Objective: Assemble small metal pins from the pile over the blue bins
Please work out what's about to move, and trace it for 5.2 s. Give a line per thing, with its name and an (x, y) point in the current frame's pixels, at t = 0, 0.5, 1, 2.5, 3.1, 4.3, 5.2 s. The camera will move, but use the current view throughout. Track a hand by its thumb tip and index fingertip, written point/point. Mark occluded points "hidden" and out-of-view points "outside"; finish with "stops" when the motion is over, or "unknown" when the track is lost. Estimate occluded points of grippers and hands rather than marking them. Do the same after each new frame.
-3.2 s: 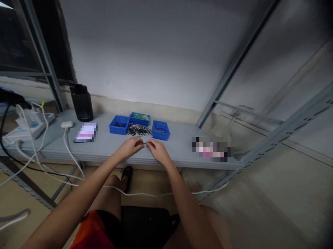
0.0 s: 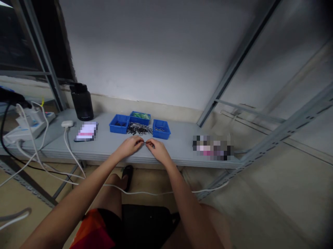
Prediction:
left hand: (143, 143)/(144, 143) (142, 143)/(143, 144) (142, 143)/(143, 144) (125, 122)/(123, 121) (134, 133)/(135, 135) (143, 144)/(144, 145) (140, 142)/(139, 143)

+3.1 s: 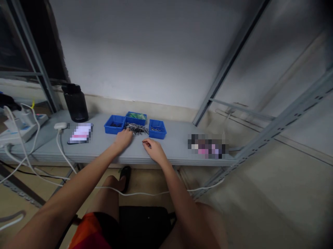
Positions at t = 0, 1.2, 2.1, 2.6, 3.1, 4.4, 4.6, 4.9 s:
left hand: (130, 134)/(131, 136) (139, 145)/(140, 146) (136, 143)/(135, 144) (138, 144)/(138, 146) (137, 142)/(137, 145) (139, 148)/(138, 149) (139, 146)/(139, 147) (136, 142)/(137, 145)

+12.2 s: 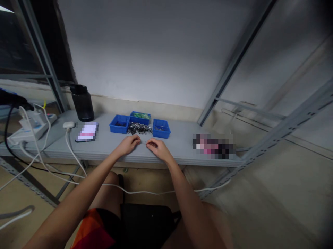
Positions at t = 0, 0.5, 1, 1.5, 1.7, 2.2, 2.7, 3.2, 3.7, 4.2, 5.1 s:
small metal pin: (146, 143) (153, 134) hidden hidden hidden hidden hidden hidden hidden hidden hidden
left hand: (140, 140)/(140, 143) (141, 141)/(141, 142) (140, 142)/(141, 142) (140, 142)/(141, 142) (140, 142)/(141, 142) (140, 142)/(141, 142) (140, 142)/(142, 142) (135, 136)/(136, 136) (134, 134)/(135, 135) stops
right hand: (147, 145)/(146, 146) (153, 138)/(152, 134) (154, 138)/(156, 129) (156, 136)/(159, 128) (156, 136)/(160, 127) (157, 135)/(161, 126) (158, 135)/(162, 127) (156, 136)/(155, 135) stops

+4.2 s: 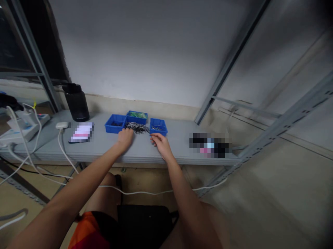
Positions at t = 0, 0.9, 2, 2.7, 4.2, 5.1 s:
left hand: (129, 134)/(131, 134) (128, 132)/(130, 133) (140, 146)/(141, 144) (139, 144)/(140, 144) stops
right hand: (152, 136)/(150, 136) (152, 137)/(150, 136) (143, 143)/(141, 144) (144, 142)/(142, 142) (142, 143)/(140, 145) (142, 145)/(141, 146)

